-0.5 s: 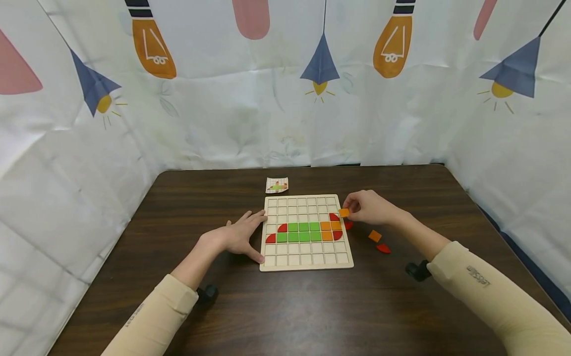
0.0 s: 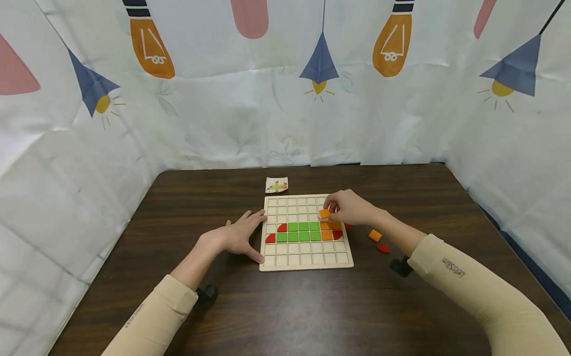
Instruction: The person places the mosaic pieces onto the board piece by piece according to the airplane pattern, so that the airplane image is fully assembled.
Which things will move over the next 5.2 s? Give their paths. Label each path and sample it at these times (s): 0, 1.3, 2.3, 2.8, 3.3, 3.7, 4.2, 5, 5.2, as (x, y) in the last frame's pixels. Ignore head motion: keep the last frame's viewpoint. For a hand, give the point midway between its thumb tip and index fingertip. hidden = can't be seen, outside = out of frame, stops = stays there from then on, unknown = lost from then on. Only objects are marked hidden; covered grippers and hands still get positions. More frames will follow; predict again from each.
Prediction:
orange square tile: (325, 214) (300, 217) stops
red quarter-circle tile: (348, 226) (348, 226) (348, 226) (348, 226) (348, 226) (348, 226) (348, 225) (352, 213) (352, 213)
right hand: (319, 215) (294, 219) (297, 219) (297, 220) (315, 218) (331, 219) (342, 225) (345, 216) (344, 216)

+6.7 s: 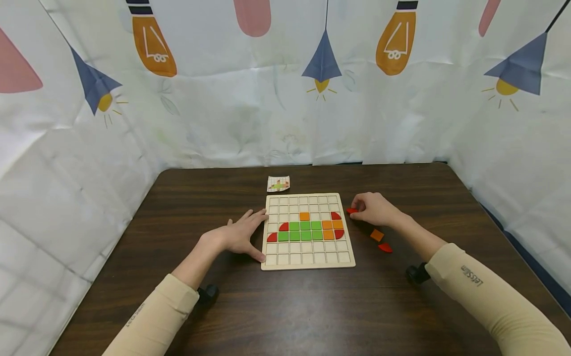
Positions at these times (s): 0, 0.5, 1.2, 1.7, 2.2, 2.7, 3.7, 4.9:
red quarter-circle tile: (352, 211) (347, 208) (329, 205) (318, 207) (307, 207) stops
right hand: (345, 215) (340, 211) (321, 208) (310, 209) (298, 209) (296, 210) (322, 208) (370, 232)

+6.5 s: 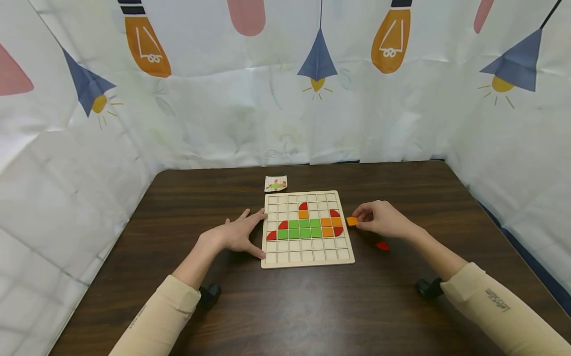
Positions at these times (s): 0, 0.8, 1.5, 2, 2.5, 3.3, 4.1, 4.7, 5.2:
orange square tile: (352, 221) (325, 234) (307, 242) stops
right hand: (349, 224) (321, 238) (303, 245) (301, 247) (314, 241) (344, 238) (370, 244) (377, 253) (376, 251)

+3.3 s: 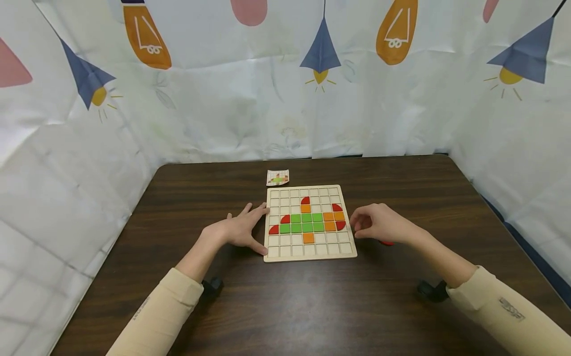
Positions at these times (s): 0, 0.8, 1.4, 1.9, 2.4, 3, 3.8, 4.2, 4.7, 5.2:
red quarter-circle tile: (386, 242) (386, 242) (385, 242) (382, 243) (379, 239) (369, 237) (344, 238) (332, 240) (321, 245) (313, 249)
right hand: (347, 233) (373, 239) (380, 248) (378, 246) (376, 242) (365, 239) (340, 242) (328, 245) (316, 250) (308, 253)

